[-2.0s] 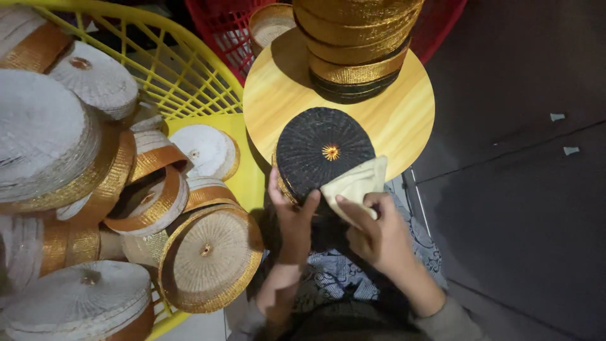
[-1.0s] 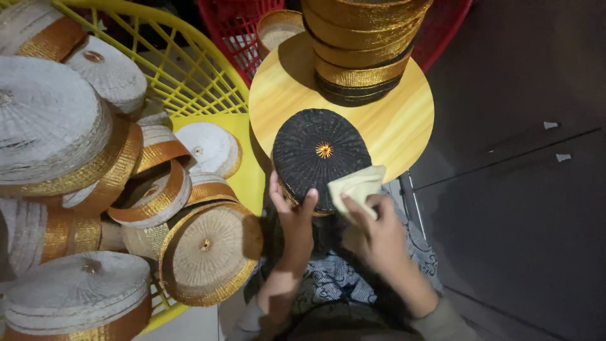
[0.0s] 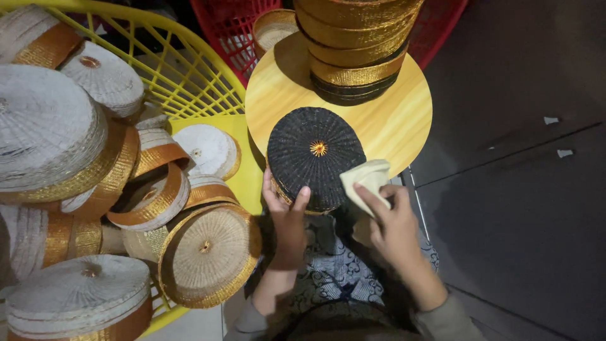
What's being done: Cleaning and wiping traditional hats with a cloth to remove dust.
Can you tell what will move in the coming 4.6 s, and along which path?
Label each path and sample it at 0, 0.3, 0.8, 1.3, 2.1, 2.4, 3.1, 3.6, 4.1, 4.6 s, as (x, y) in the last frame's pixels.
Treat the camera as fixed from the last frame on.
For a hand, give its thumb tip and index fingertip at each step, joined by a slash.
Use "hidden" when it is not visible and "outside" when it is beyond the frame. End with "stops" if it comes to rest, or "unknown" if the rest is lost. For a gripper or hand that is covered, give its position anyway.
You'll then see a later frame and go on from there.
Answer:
black woven cap with gold band: (315, 158) (322, 158) (318, 159) (318, 160) (316, 159) (325, 160) (318, 145) (338, 159) (337, 168) (329, 164)
cream cloth: (365, 182) (358, 188) (371, 181) (368, 180) (384, 178) (368, 169) (352, 159) (400, 132) (385, 166) (375, 167)
left hand: (307, 189)/(270, 165) (312, 190)/(277, 165) (310, 190)/(274, 167) (309, 192)/(275, 167) (313, 201)/(272, 167) (331, 207)/(287, 169) (334, 201)/(289, 167) (332, 207)/(302, 184) (311, 195)/(299, 174) (305, 185)/(292, 163)
right hand: (371, 219)/(358, 189) (360, 227)/(347, 195) (376, 218)/(360, 186) (375, 214)/(359, 187) (388, 202)/(379, 172) (367, 202)/(357, 169) (351, 200)/(340, 167) (400, 167)/(388, 131) (381, 214)/(372, 172) (370, 213)/(357, 175)

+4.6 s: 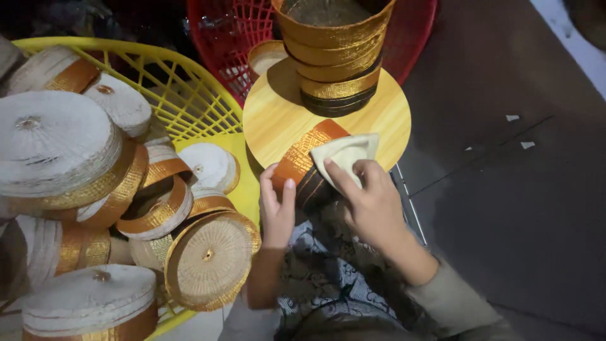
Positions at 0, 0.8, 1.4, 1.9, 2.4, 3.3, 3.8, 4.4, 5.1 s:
black woven cap with gold band: (311, 163) (320, 158) (329, 181) (341, 217) (349, 243) (351, 225) (353, 210) (351, 226) (353, 266)
cream cloth: (345, 156) (349, 176) (363, 175) (390, 214) (395, 237) (406, 219) (380, 234) (399, 224) (389, 239)
left hand: (290, 182)/(278, 164) (313, 183)/(302, 167) (325, 199)/(317, 173) (340, 248)/(340, 225) (350, 286)/(347, 265) (354, 279)/(355, 258) (357, 260)/(365, 227) (367, 274)/(363, 235) (372, 275)/(363, 242)
right hand: (345, 199)/(329, 162) (349, 214)/(330, 190) (367, 209)/(349, 183) (392, 248)/(380, 223) (402, 274)/(386, 256) (418, 257)/(398, 237) (383, 270)/(366, 252) (407, 260)/(392, 240) (400, 273)/(382, 255)

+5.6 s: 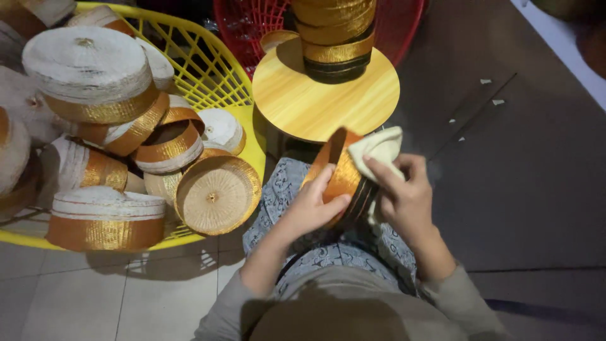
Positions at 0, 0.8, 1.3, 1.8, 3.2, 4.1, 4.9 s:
black woven cap with gold band: (341, 178) (342, 149) (340, 146) (333, 150) (289, 101) (285, 38) (285, 38)
cream cloth: (377, 152) (375, 152) (371, 151) (357, 163) (351, 112) (339, 88) (339, 88)
left hand: (346, 199)/(341, 168) (341, 197)/(341, 174) (337, 195)/(337, 174) (342, 199)/(341, 170) (254, 150)/(257, 146) (329, 80)/(328, 51) (336, 35)/(341, 20)
right hand: (387, 187)/(369, 159) (389, 189)/(366, 163) (383, 185)/(365, 161) (369, 198)/(348, 172) (336, 146)/(327, 112) (333, 104)/(331, 69) (339, 88)/(348, 50)

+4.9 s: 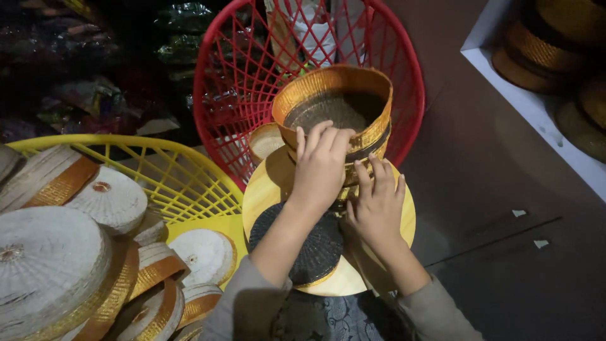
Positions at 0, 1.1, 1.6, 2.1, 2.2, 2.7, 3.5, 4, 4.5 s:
cream cloth: (362, 254) (373, 232) (400, 258) (449, 243) (431, 258) (453, 280) (434, 250) (421, 245) (397, 265)
black woven cap with gold band: (333, 112) (304, 210) (338, 240) (375, 225) (375, 226) (409, 225) (395, 254) (382, 250) (371, 241)
left hand: (345, 153)/(350, 135) (313, 264)/(311, 257) (363, 282)/(357, 270) (392, 286)/(387, 252) (394, 278)/(385, 235) (412, 288)/(420, 254) (383, 292)/(385, 262) (368, 283)/(365, 250) (353, 280)/(354, 249)
right hand: (350, 200)/(359, 162) (360, 254)/(360, 228) (385, 284)/(397, 256) (438, 278)/(440, 245) (423, 300)/(411, 266) (438, 318)/(424, 280) (434, 287)/(414, 252) (421, 286)/(400, 252) (405, 307)/(374, 274)

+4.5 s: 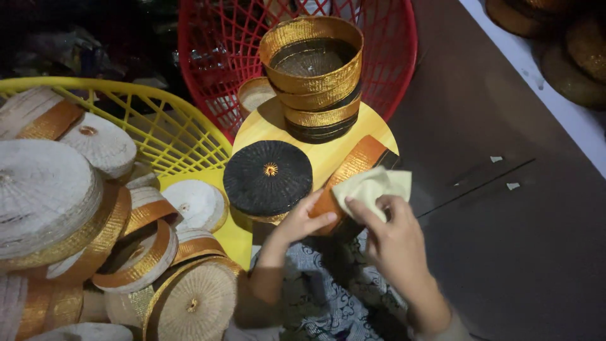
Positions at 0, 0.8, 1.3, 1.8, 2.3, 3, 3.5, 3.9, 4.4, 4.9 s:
cream cloth: (372, 189) (393, 177) (391, 178) (389, 179) (388, 182) (404, 179) (389, 181) (371, 201) (385, 192) (402, 180)
black woven cap with gold band: (352, 182) (351, 200) (353, 202) (349, 204) (346, 190) (362, 196) (359, 190) (359, 181) (360, 187) (362, 197)
left hand: (334, 217)/(337, 192) (342, 227)/(340, 193) (344, 232)/(343, 197) (344, 224)/(343, 185) (346, 227)/(349, 197) (358, 239)/(366, 217) (355, 232)/(357, 208) (345, 224)/(347, 193) (351, 217)/(343, 182) (351, 230)/(351, 198)
right hand: (378, 231)/(352, 200) (391, 220)/(372, 184) (393, 220)/(373, 187) (390, 221)/(371, 188) (386, 222)/(371, 192) (399, 220)/(383, 185) (384, 221)/(367, 188) (367, 240)/(344, 211) (380, 235)/(364, 200) (394, 216)/(381, 184)

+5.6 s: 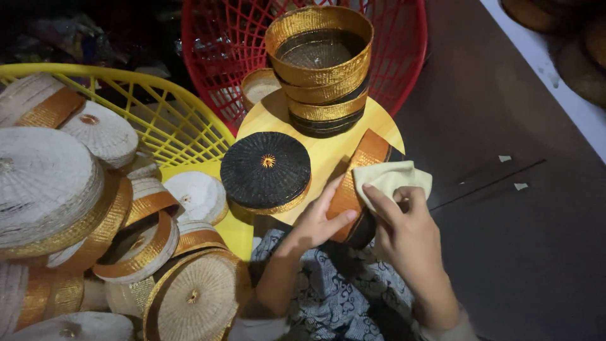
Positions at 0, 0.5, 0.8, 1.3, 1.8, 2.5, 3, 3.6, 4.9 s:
cream cloth: (392, 182) (408, 170) (388, 188) (403, 185) (391, 189) (394, 182) (398, 189) (399, 188) (409, 185)
black woven cap with gold band: (362, 188) (365, 194) (360, 188) (365, 196) (361, 195) (358, 199) (360, 190) (363, 184) (368, 193)
left hand: (355, 213)/(349, 174) (358, 214)/(355, 176) (356, 205)/(348, 169) (361, 216)/(361, 184) (356, 210)/(347, 174) (354, 209)/(349, 176) (367, 216)/(369, 180) (367, 219)/(368, 184) (365, 215)/(369, 195)
right hand: (380, 220)/(369, 188) (397, 208)/(387, 175) (378, 229)/(361, 197) (394, 226)/(382, 192) (383, 229)/(368, 200) (393, 225)/(377, 192) (390, 230)/(376, 199) (396, 232)/(380, 198) (401, 223)/(390, 193)

